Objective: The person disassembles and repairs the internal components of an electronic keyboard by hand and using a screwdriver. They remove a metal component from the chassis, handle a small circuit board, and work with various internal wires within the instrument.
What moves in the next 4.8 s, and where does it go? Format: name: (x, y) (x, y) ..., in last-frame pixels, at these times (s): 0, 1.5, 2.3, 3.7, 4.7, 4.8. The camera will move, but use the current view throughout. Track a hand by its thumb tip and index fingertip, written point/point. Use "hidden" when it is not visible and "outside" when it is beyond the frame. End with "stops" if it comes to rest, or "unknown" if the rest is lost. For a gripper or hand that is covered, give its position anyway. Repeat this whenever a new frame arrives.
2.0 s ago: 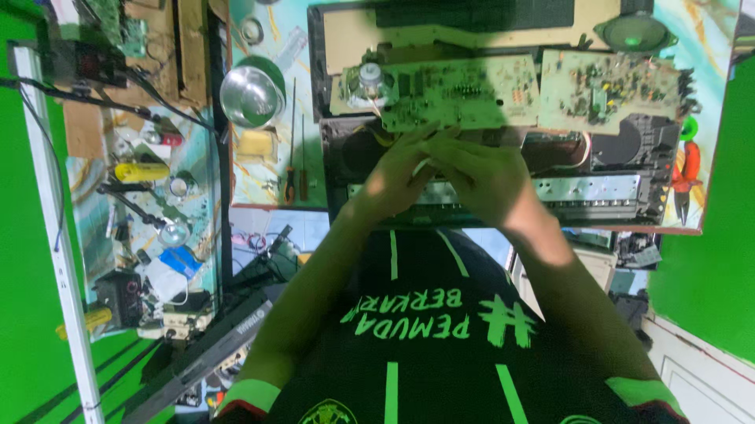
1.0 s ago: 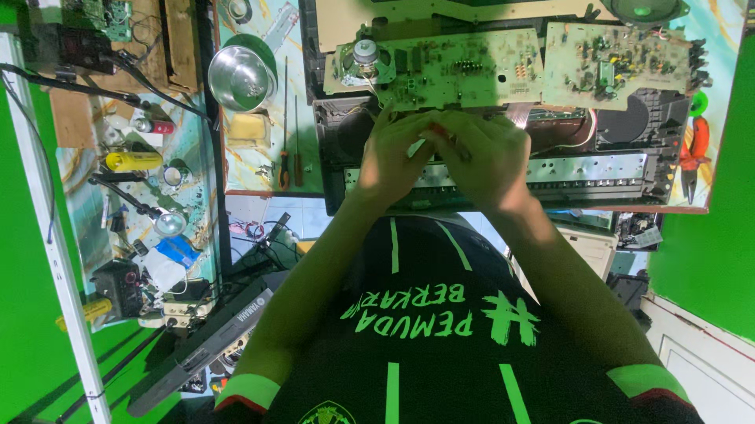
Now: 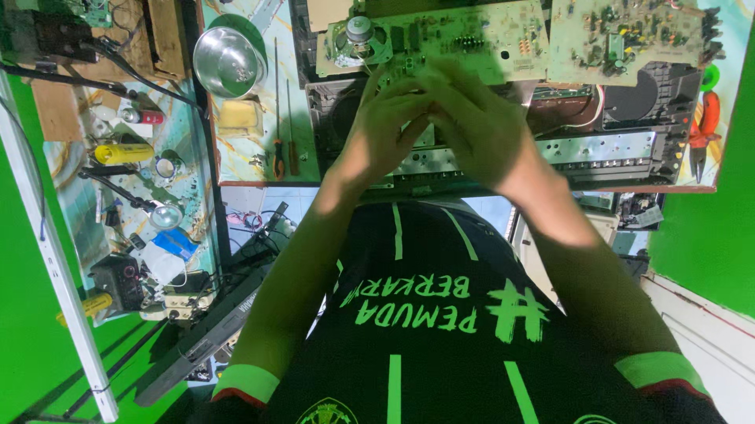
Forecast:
orange-handled screwdriver: hidden (347, 115) (385, 162) hidden hidden hidden
left hand: (431, 118)/(438, 106) (366, 131)/(373, 130) (369, 167)/(368, 158) (418, 171)/(409, 130) (427, 166)/(420, 121) (430, 166)/(420, 119)
right hand: (439, 114)/(435, 92) (447, 161)/(435, 145) (467, 168)/(460, 159) (427, 145)/(425, 127) (441, 136)/(426, 119) (441, 138)/(427, 119)

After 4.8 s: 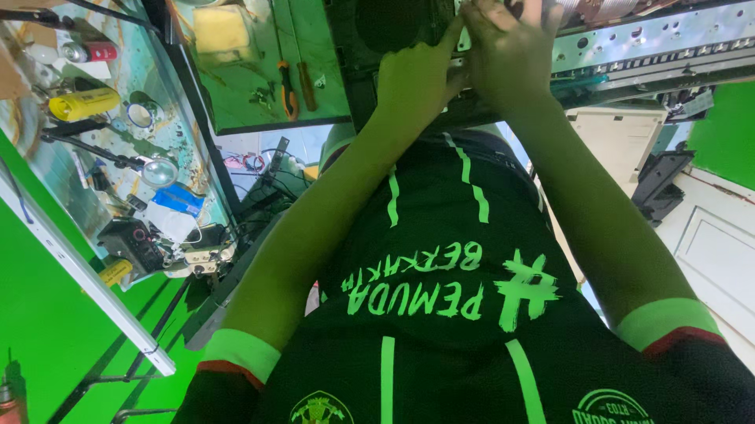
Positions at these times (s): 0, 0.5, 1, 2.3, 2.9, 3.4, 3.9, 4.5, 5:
left hand: (470, 75)/(457, 11) (465, 76)/(458, 12) (443, 51)/(436, 38) (292, 69)/(296, 38) (287, 64)/(286, 51) (367, 57)/(376, 53) (446, 71)/(444, 29) (447, 65)/(445, 23) (451, 64)/(448, 21)
right hand: (488, 35)/(471, 10) (478, 44)/(469, 10) (460, 45)/(464, 35) (314, 68)/(312, 54) (328, 61)/(332, 51) (370, 62)/(375, 55) (469, 29)/(471, 23) (471, 42)/(466, 22) (468, 40)/(472, 30)

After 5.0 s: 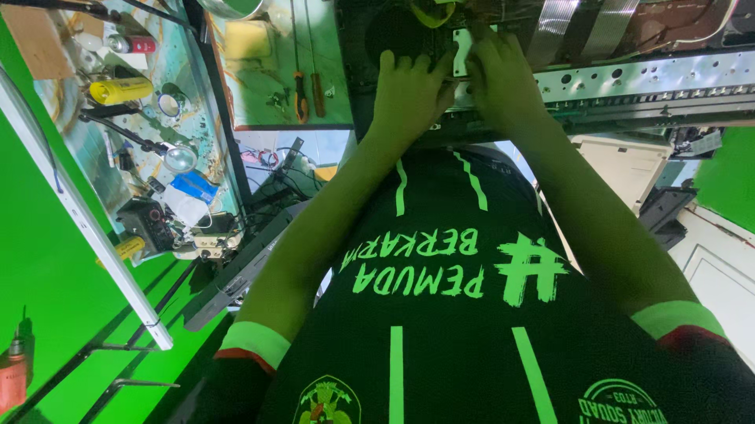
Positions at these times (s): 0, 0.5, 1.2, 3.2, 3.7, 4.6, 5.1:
left hand: (452, 85)/(452, 46) (455, 83)/(449, 43) (460, 88)/(453, 33) (469, 85)/(454, 32) (474, 82)/(459, 23) (466, 91)/(450, 41) (463, 93)/(448, 44)
right hand: (469, 65)/(474, 56) (467, 62)/(465, 41) (473, 39)/(469, 27) unknown

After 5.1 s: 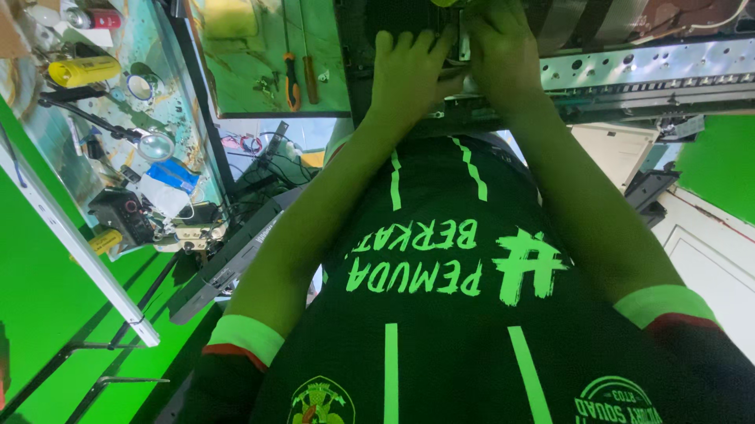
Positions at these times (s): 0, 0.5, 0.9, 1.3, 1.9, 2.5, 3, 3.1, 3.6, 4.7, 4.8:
orange-handled screwdriver: hidden hidden hidden hidden hidden (463, 43) (629, 82) (609, 102) (602, 57) outside outside
left hand: (462, 78)/(448, 25) (463, 75)/(448, 24) (463, 76)/(449, 26) (464, 74)/(448, 24) (441, 96)/(433, 70) (434, 101)/(409, 38) (462, 99)/(480, 84) (466, 83)/(476, 68) (444, 58)/(440, 19) (432, 53)/(446, 16) (432, 52)/(447, 13)
right hand: (479, 27)/(467, 17) (473, 24)/outside (475, 25)/(468, 13) (475, 27)/(470, 1) (462, 96)/(465, 82) (485, 90)/(492, 82) (486, 84)/(486, 79) (489, 84)/(489, 71) (486, 21)/(489, 15) (478, 9)/(478, 8) (475, 9)/(476, 7)

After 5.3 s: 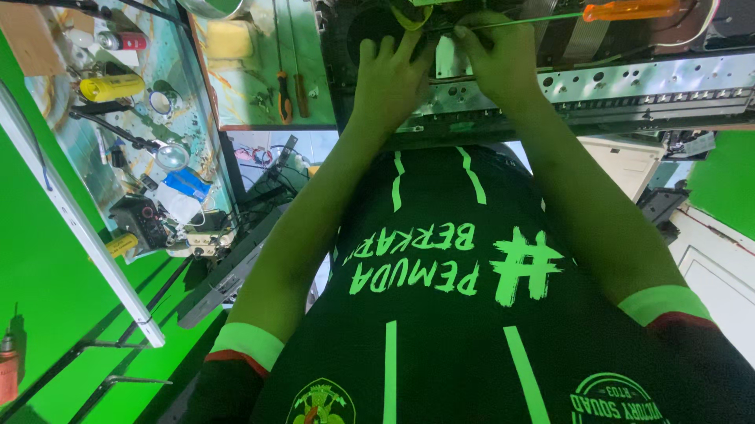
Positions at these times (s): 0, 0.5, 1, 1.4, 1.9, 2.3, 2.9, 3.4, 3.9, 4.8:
orange-handled screwdriver: (591, 13) (542, 30) (514, 8) (491, 17) (483, 14) (478, 15) (475, 29) (470, 31) (473, 27) hidden
left hand: (420, 72)/(434, 35) (420, 76)/(425, 46) (423, 59)/(436, 31) (451, 48)/outside (470, 28)/(478, 2) (465, 28)/(475, 7) (452, 45)/(472, 21) (456, 43)/(470, 22) (462, 40)/(474, 13) (457, 56)/(465, 46)
right hand: (459, 30)/(459, 30) (451, 35)/(450, 30) (445, 37)/(444, 26) (447, 39)/(452, 45) (443, 41)/(450, 40) (500, 11)/outside (473, 34)/(480, 10) (475, 30)/(470, 16) (473, 47)/(470, 7) (455, 68)/(440, 32)

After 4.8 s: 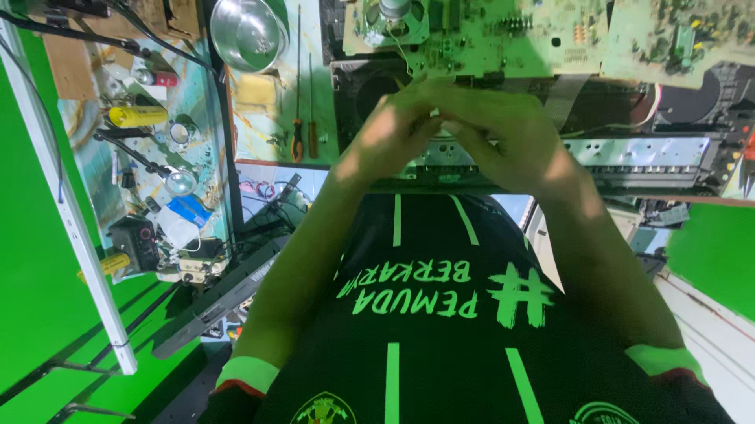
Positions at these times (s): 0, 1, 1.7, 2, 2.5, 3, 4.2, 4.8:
left hand: (450, 119)/(456, 112) (459, 113)/(462, 95) (449, 119)/(455, 101) (450, 137)/(450, 105) (446, 127)/(448, 112) (443, 119)/(451, 106) (450, 118)/(459, 107) (446, 114)/(457, 86)
right hand: (446, 129)/(435, 100) (465, 111)/(451, 96) (433, 102)/(432, 83) (440, 141)/(430, 111) (446, 131)/(426, 102) (445, 127)/(439, 101) (437, 117)/(428, 94) (435, 109)/(441, 75)

